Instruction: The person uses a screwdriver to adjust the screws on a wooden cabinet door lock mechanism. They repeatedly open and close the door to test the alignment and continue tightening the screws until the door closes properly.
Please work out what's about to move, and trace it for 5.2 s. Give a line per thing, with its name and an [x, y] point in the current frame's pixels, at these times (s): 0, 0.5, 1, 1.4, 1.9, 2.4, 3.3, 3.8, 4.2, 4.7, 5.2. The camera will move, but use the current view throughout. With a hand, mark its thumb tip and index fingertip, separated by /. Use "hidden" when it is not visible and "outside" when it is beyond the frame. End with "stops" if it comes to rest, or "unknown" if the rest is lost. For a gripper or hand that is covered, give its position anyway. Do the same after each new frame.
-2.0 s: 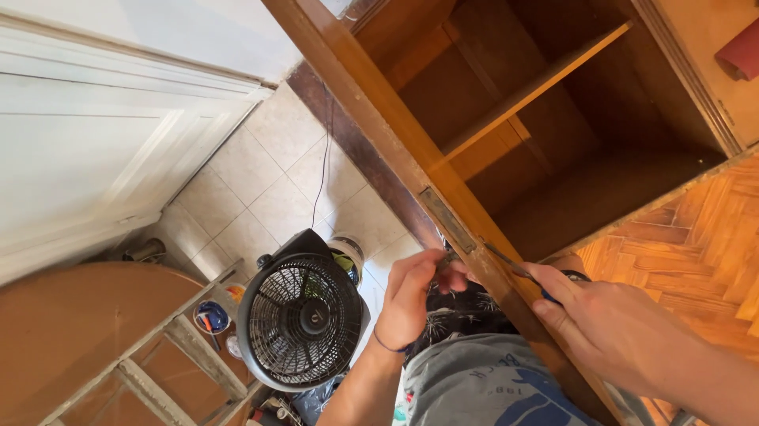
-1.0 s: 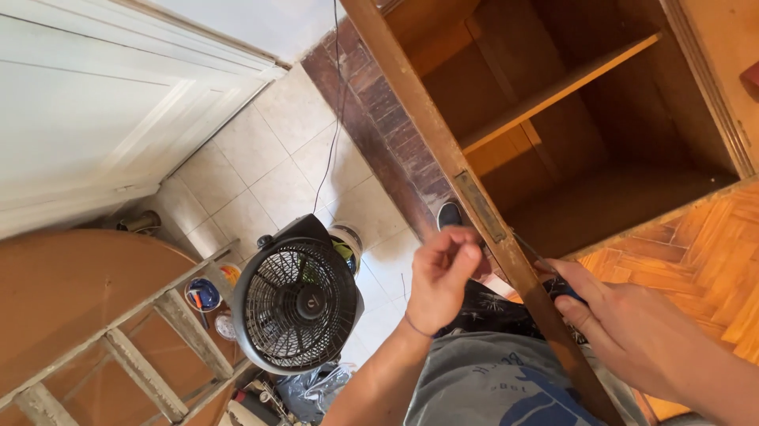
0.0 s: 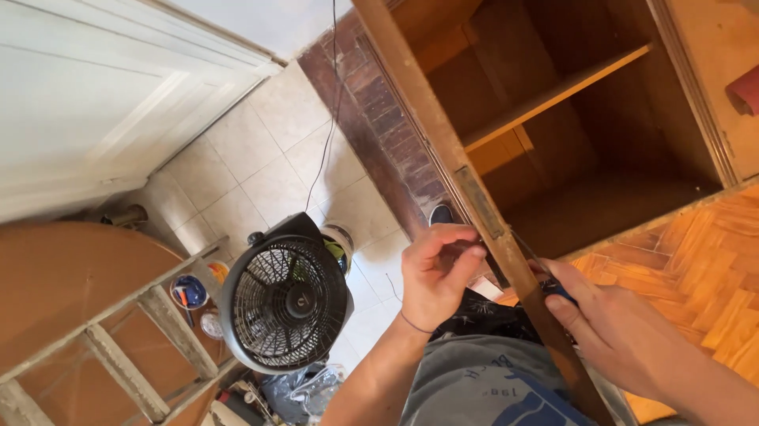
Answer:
blue-handled screwdriver: [543, 272] [558, 270] [540, 225] [535, 227] [566, 227] [545, 221] [577, 214] [588, 214] [596, 214] [607, 214] [586, 223]
sanded cabinet door with metal lock plate: [465, 178] [464, 170] [458, 175] [459, 176] [467, 176] [450, 185] [466, 178] [470, 173] [473, 168] [476, 163] [485, 147]
left hand: [478, 246]/[473, 234] [480, 236]/[479, 238] [492, 276]/[475, 242] [509, 287]/[477, 244] [494, 316]/[464, 268] [514, 339]/[485, 270] [446, 213]/[445, 199] [444, 143]/[437, 144] [423, 180]/[420, 178] [436, 191]/[430, 177] [507, 220]/[558, 176]
right hand: [550, 298]/[531, 267] [558, 290]/[540, 264] [523, 239]/[515, 214] [520, 246]/[514, 220] [549, 245]/[538, 211] [520, 247]/[521, 224] [552, 244]/[556, 207] unknown

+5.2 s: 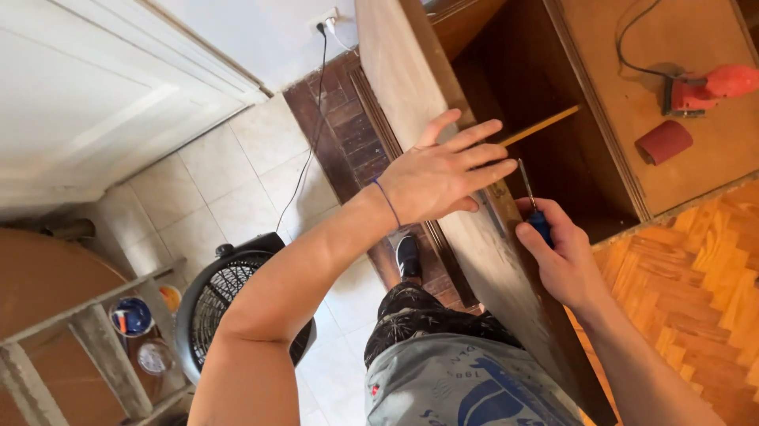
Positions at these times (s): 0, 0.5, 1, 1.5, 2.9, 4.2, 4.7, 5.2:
blue-handled screwdriver: [535, 211] [518, 220] [501, 205] [492, 211] [505, 239] [541, 272] [665, 216] [635, 158]
sanded cabinet door with metal lock plate: [457, 148] [463, 211] [446, 168] [442, 174] [436, 170] [462, 187] [527, 137] [531, 120]
left hand: [473, 208]/[514, 166] [464, 219]/[484, 184] [456, 217]/[453, 200] [450, 212]/[448, 214] [440, 221]/[436, 223] [511, 225]/[499, 164] [650, 205]/[662, 151] [647, 221]/[641, 195]
right hand: [522, 226]/[517, 211] [521, 229]/[505, 213] [497, 215]/[485, 199] [490, 217]/[478, 203] [505, 244]/[494, 225] [540, 284]/[525, 256] [649, 221]/[650, 202] [632, 165]/[636, 173]

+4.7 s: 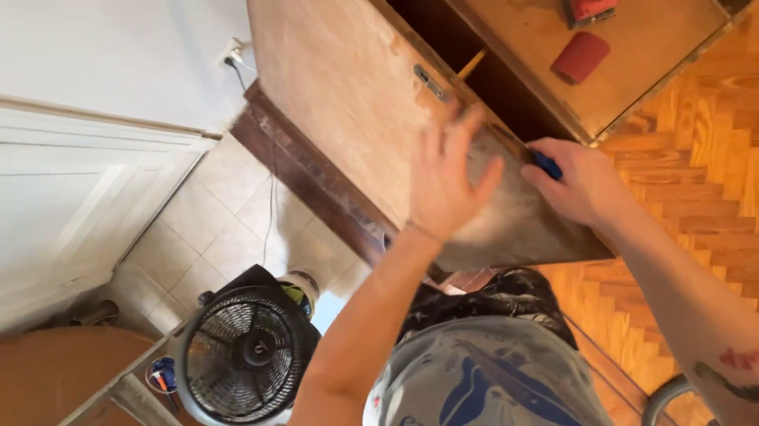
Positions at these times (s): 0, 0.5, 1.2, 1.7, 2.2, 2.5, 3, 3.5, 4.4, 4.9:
blue-handled screwdriver: [540, 160] [550, 94] [544, 101] [566, 100] [570, 101] [566, 99] [567, 101] [566, 101] [562, 95] [548, 99]
sanded cabinet door with metal lock plate: [385, 124] [416, 101] [419, 123] [434, 113] [433, 104] [428, 106] [433, 106] [431, 105] [438, 111] [427, 127]
small metal key: hidden hidden hidden [488, 45] [482, 41] [482, 44] [496, 57] [487, 60] hidden hidden
left hand: [498, 160]/[475, 108] [572, 157]/[560, 131] [525, 165]/[511, 147] [493, 45]/[488, 38] [479, 52]/[480, 37] [482, 53]/[482, 40] [501, 56]/[498, 51] [499, 53]/[497, 58] [498, 154]/[491, 153] [585, 158]/[592, 144]
right hand: [523, 171]/[526, 149] [547, 103]/[556, 108] [542, 108]/[550, 113] [563, 104]/[579, 110] [565, 108]/[584, 112] [566, 107]/[583, 111] [564, 109]/[582, 113] [564, 111]/[584, 114] [557, 101]/[572, 110] [546, 107]/[560, 112]

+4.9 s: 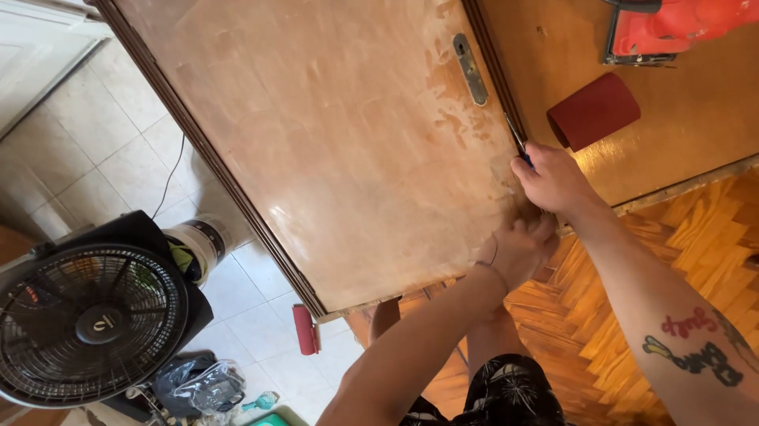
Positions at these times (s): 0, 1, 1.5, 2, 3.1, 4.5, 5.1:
blue-handled screwdriver: [521, 150] [658, 323] [723, 389] outside outside outside outside
sanded cabinet door with metal lock plate: [332, 142] [320, 128] [369, 110] stops
left hand: [534, 247]/[550, 235] [518, 236]/[533, 215] [471, 396]/[476, 377] [629, 387]/[619, 363] outside outside outside
right hand: [512, 163]/[530, 173] [644, 323]/[639, 330] unknown

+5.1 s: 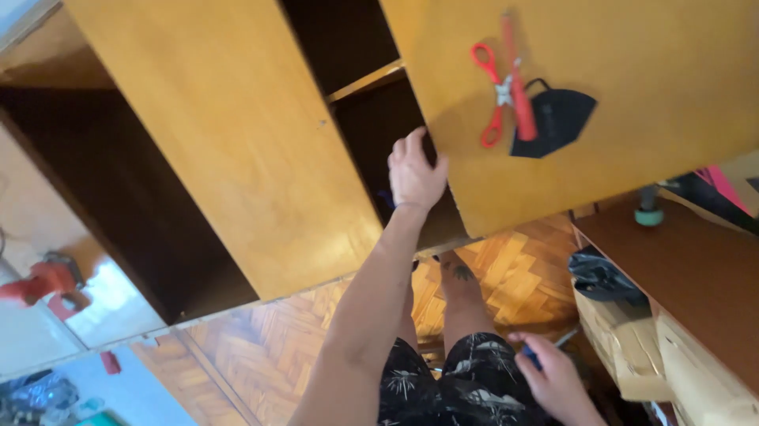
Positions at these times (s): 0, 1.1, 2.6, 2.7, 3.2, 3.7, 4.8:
blue-handled screwdriver: [537, 354] [467, 324] hidden hidden hidden [36, 277] [37, 369]
yellow varnished cabinet door: [231, 142] [154, 183] [33, 267] [20, 265] [66, 243] [53, 252] [57, 252]
left hand: [441, 157]/[421, 130] [264, 295]/[252, 297] [111, 363]/[91, 334] [87, 363]/[66, 336] [47, 292]/[43, 263] [40, 291]/[48, 284] [22, 302]/[32, 300]
right hand: [518, 355]/[509, 337] [457, 334]/[452, 311] [103, 420]/[80, 355] [96, 412]/[67, 351] [26, 288]/[33, 251] [7, 293]/[8, 278] [82, 249]/[84, 241]

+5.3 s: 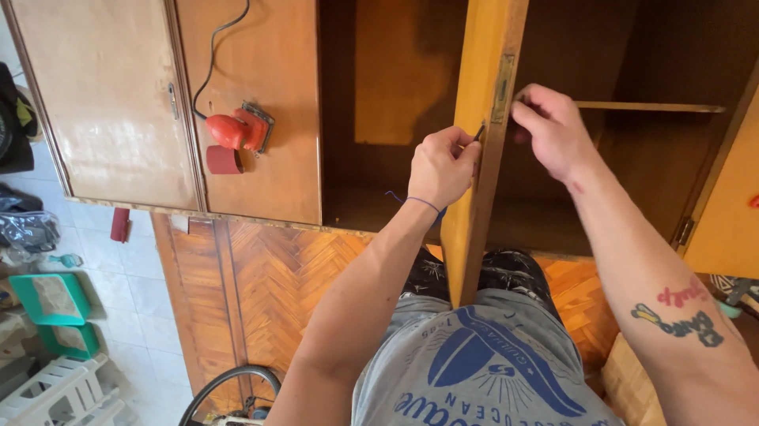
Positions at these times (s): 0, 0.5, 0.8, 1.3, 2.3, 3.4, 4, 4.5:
blue-handled screwdriver: [442, 211] [443, 215] [444, 216] [442, 216] [445, 216] [453, 221] stops
right hand: [512, 105]/[509, 116] [525, 120]/[519, 127] [511, 134]/[514, 156] [497, 147]/[510, 149] [520, 138]/[520, 158] [521, 126]/[514, 142] [528, 139]/[530, 145] [520, 124]/[511, 132]

